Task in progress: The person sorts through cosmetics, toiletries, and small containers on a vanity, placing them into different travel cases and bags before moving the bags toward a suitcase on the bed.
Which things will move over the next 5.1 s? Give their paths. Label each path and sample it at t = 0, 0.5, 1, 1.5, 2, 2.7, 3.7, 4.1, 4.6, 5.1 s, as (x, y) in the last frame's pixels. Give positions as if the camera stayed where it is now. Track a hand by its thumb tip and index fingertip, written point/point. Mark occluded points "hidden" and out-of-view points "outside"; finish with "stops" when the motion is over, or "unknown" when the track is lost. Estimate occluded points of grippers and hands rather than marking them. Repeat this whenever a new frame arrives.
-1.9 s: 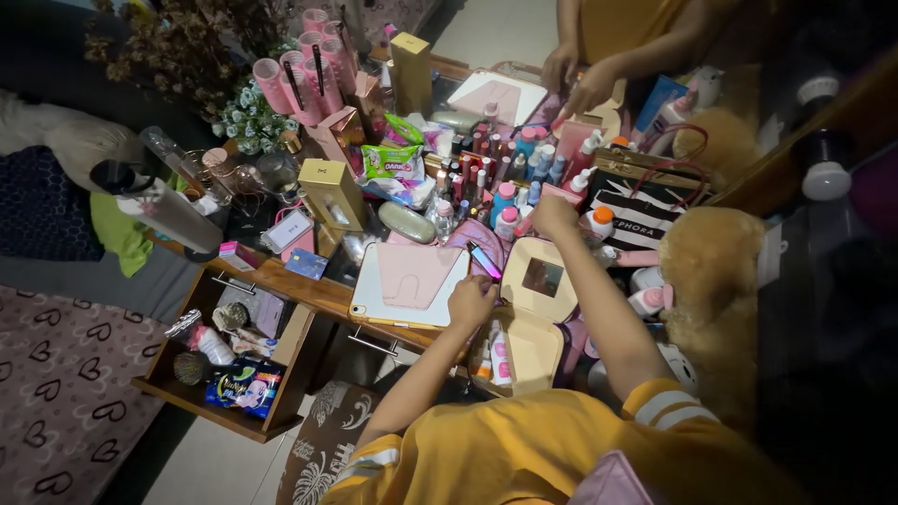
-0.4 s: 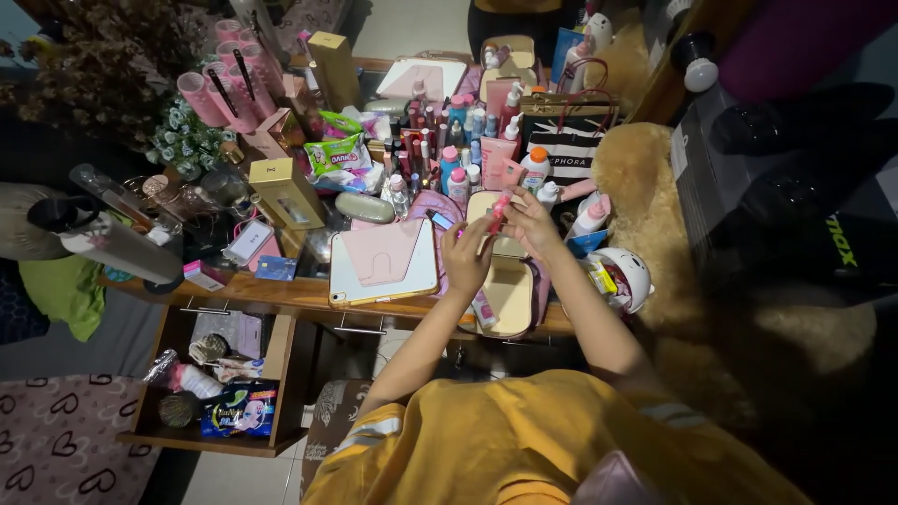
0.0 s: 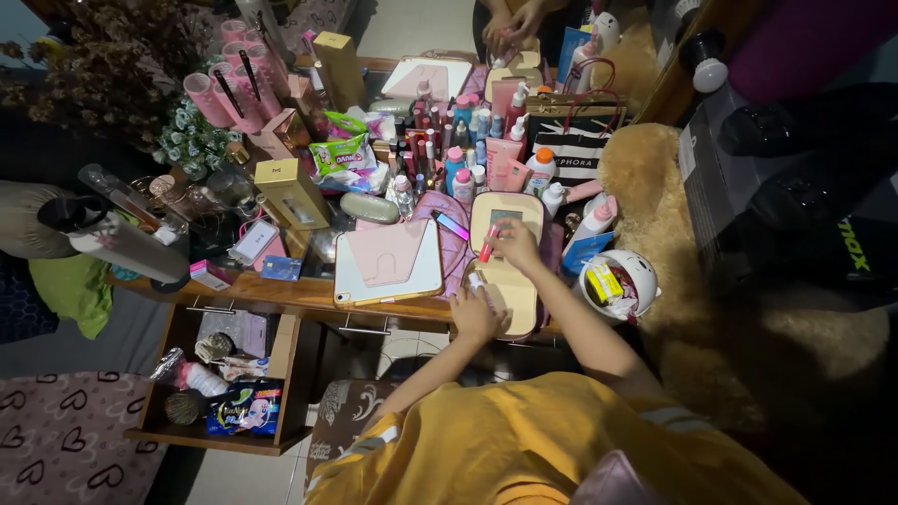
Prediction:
coral lip tint tube: (488, 244) (472, 280) (466, 290) (473, 287) (470, 283) (471, 266) stops
slim pink and white spray bottle: (478, 286) (479, 291) (480, 297) (481, 306) (481, 306) (477, 292) (482, 275) stops
left hand: (509, 307)/(477, 284) (496, 326)/(485, 301) (491, 326)/(482, 316) (474, 317)/(466, 308) (481, 312)/(466, 300) (487, 317)/(468, 297) (459, 234)/(439, 220) (452, 234)/(431, 224) stops
right hand: (485, 238)/(494, 224) (470, 267)/(480, 257) (465, 275)/(472, 264) (471, 273)/(475, 264) (471, 268)/(477, 262) (481, 300)/(493, 284) (479, 185)/(492, 179) (486, 178)/(492, 171) (481, 170)/(483, 164) (465, 169)/(470, 154)

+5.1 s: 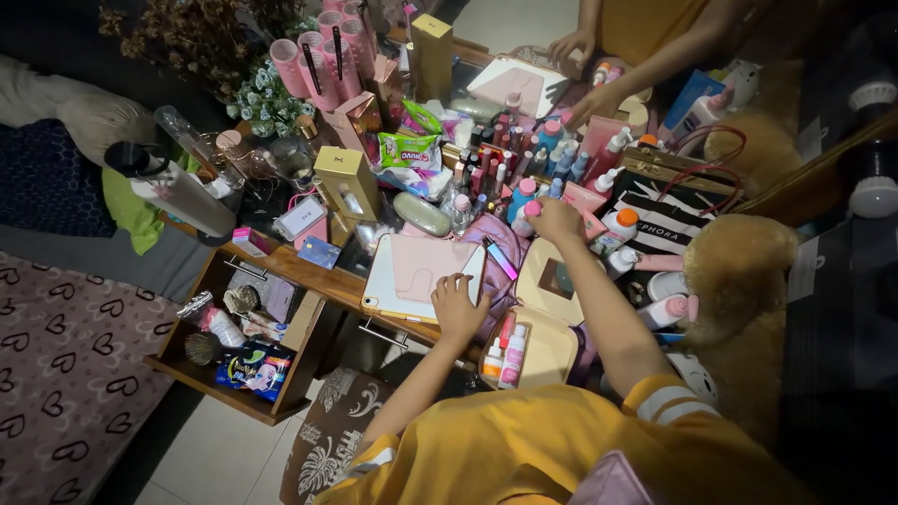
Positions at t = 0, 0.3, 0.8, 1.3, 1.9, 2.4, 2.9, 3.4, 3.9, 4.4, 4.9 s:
white and pink lotion bottle with pink cap: (526, 219) (535, 214) (541, 299) (539, 334) (521, 361) stops
left hand: (487, 295)/(469, 277) (489, 304)/(473, 287) (520, 323)/(514, 303) (526, 358)/(517, 348) (512, 391)/(503, 364) (516, 394)/(507, 361) (501, 301)/(489, 279) (505, 275)/(489, 249) (497, 267)/(481, 243) (490, 270)/(472, 252) (495, 278)/(478, 258)
right hand: (523, 220)/(534, 203) (534, 213)/(548, 196) (546, 290)/(556, 268) (547, 309)/(551, 298) (519, 339)/(522, 336) (516, 337)/(523, 335) (550, 269)/(555, 266) (537, 225)/(539, 219) (504, 208)/(509, 196) (501, 192)/(506, 183) (523, 207)/(525, 197)

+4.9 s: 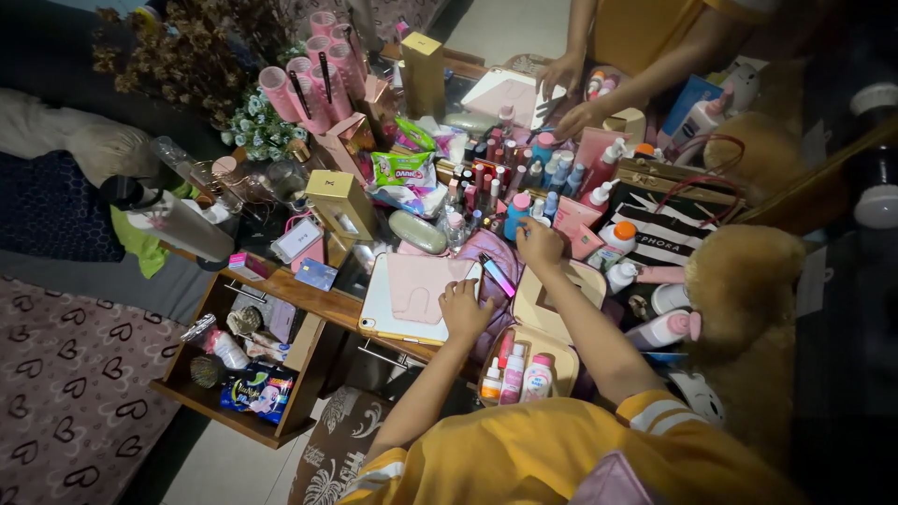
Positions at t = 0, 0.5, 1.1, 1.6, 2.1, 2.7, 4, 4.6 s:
pink zippered cosmetic case with mirror: (542, 337) (542, 337) (542, 337) (542, 337) (529, 328) (538, 361) (551, 356) (518, 374)
left hand: (492, 300)/(474, 280) (498, 310)/(479, 288) (522, 345)/(495, 296) (539, 392)/(531, 333) (533, 358)/(514, 311) (526, 456)/(525, 424) (505, 404)/(498, 371) (488, 334)/(498, 319)
right hand: (518, 228)/(520, 217) (546, 244)/(549, 230) (544, 287)/(558, 262) (545, 316)/(560, 294) (548, 346)/(562, 321) (572, 429)/(578, 420) (588, 329)/(597, 313) (570, 336)/(577, 326)

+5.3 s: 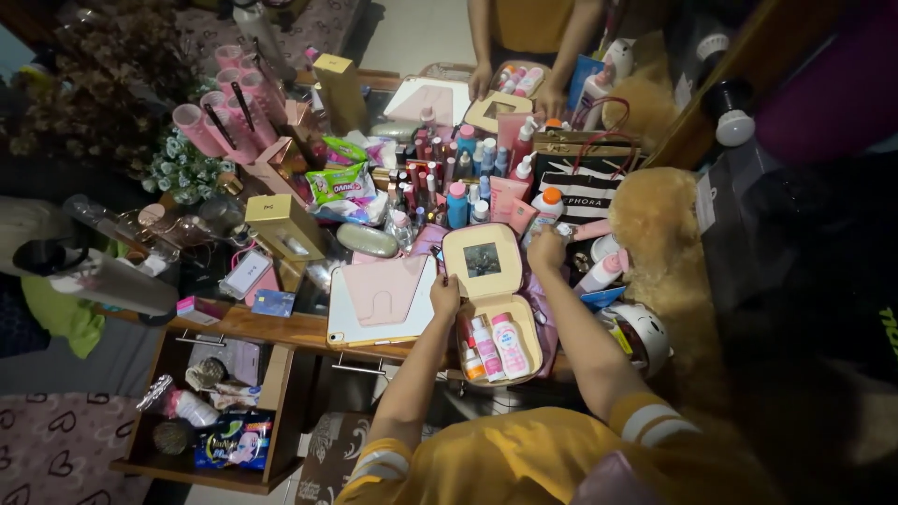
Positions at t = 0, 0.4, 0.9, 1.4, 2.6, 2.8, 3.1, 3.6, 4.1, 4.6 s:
pink zippered cosmetic case with mirror: (492, 302) (491, 302) (493, 307) (493, 307) (493, 307) (498, 316) (497, 311) (502, 343) (501, 348) (495, 353)
small translucent bottle: (527, 253) (525, 263) (524, 304) (524, 325) (526, 339) (526, 339) (526, 339) (526, 339) hidden hidden
left hand: (454, 270)/(455, 274) (454, 292)/(435, 282) (525, 363)/(500, 309) (520, 374)/(513, 331) (524, 365)/(500, 316) (488, 315)/(455, 291) (462, 274)/(466, 276) (438, 288)/(469, 294) (470, 315)/(469, 302) (459, 305)/(472, 301)
right hand: (532, 230)/(537, 228) (538, 239)/(540, 229) (519, 275)/(519, 268) (511, 296)/(511, 290) (524, 287)/(530, 277) (522, 266)/(519, 264) (515, 276)/(518, 259) (534, 300)/(530, 291) (531, 312)/(528, 296) (502, 327)/(510, 305)

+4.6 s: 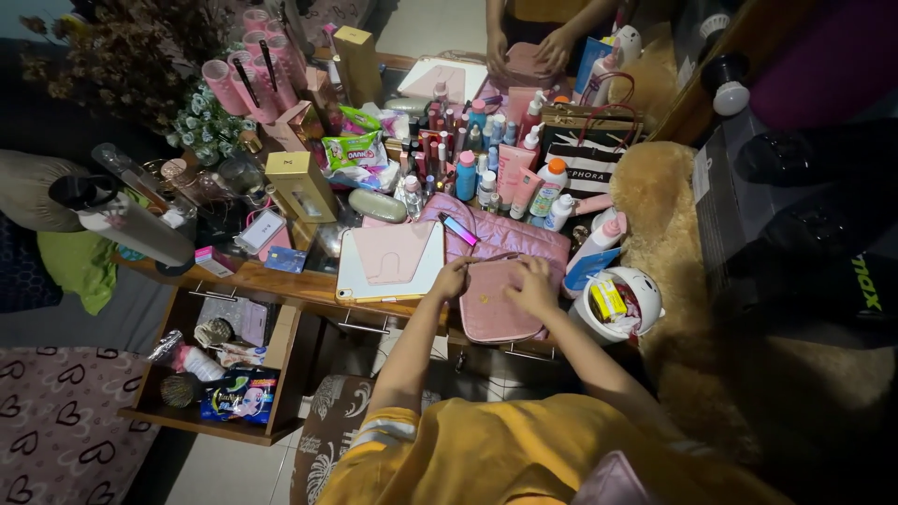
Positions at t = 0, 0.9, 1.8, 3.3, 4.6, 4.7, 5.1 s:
pink zippered cosmetic case with mirror: (501, 300) (504, 313) (506, 315) (509, 316) (507, 313) (503, 311) (504, 305)
left hand: (467, 262)/(478, 260) (480, 273)/(483, 268) (483, 275)/(475, 274) (472, 264)/(464, 271) (453, 289)/(457, 287) (447, 298)/(450, 294) (451, 332)/(453, 325)
right hand: (507, 283)/(516, 262) (485, 342)/(484, 282) (483, 344)/(495, 277) (484, 342)/(488, 284) (489, 272)/(485, 272) (490, 269)/(484, 268) (504, 260)/(492, 257)

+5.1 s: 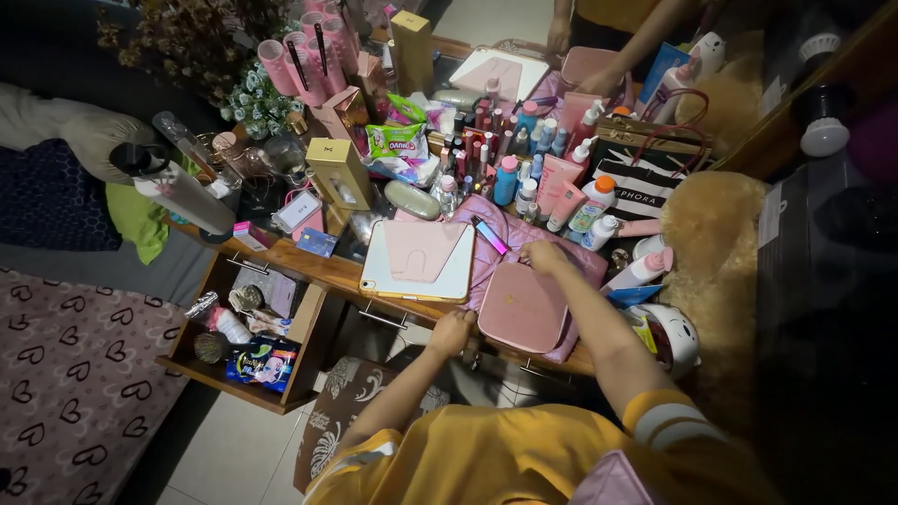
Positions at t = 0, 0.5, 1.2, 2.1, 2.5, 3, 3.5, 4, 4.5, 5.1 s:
pink zippered cosmetic case with mirror: (523, 307) (522, 302) (531, 302) (517, 305) (519, 299) (517, 299) (514, 306) (515, 311) (505, 318) (459, 348)
left hand: (467, 324)/(470, 318) (494, 343)/(483, 343) (493, 327)/(488, 332) (498, 327)/(486, 300) (528, 343)/(503, 274) (543, 344)/(562, 289) (531, 350)/(558, 282) (538, 358)/(545, 287) (497, 315)/(471, 309) (444, 355)/(426, 336)
right hand: (532, 260)/(519, 255) (528, 248)/(526, 245) (494, 339)/(496, 342) (553, 346)/(556, 343) (553, 334)/(555, 331) (557, 334)/(559, 330) (562, 302)/(562, 299) (544, 264)/(547, 258) (540, 302)/(544, 289) (493, 336)/(493, 307)

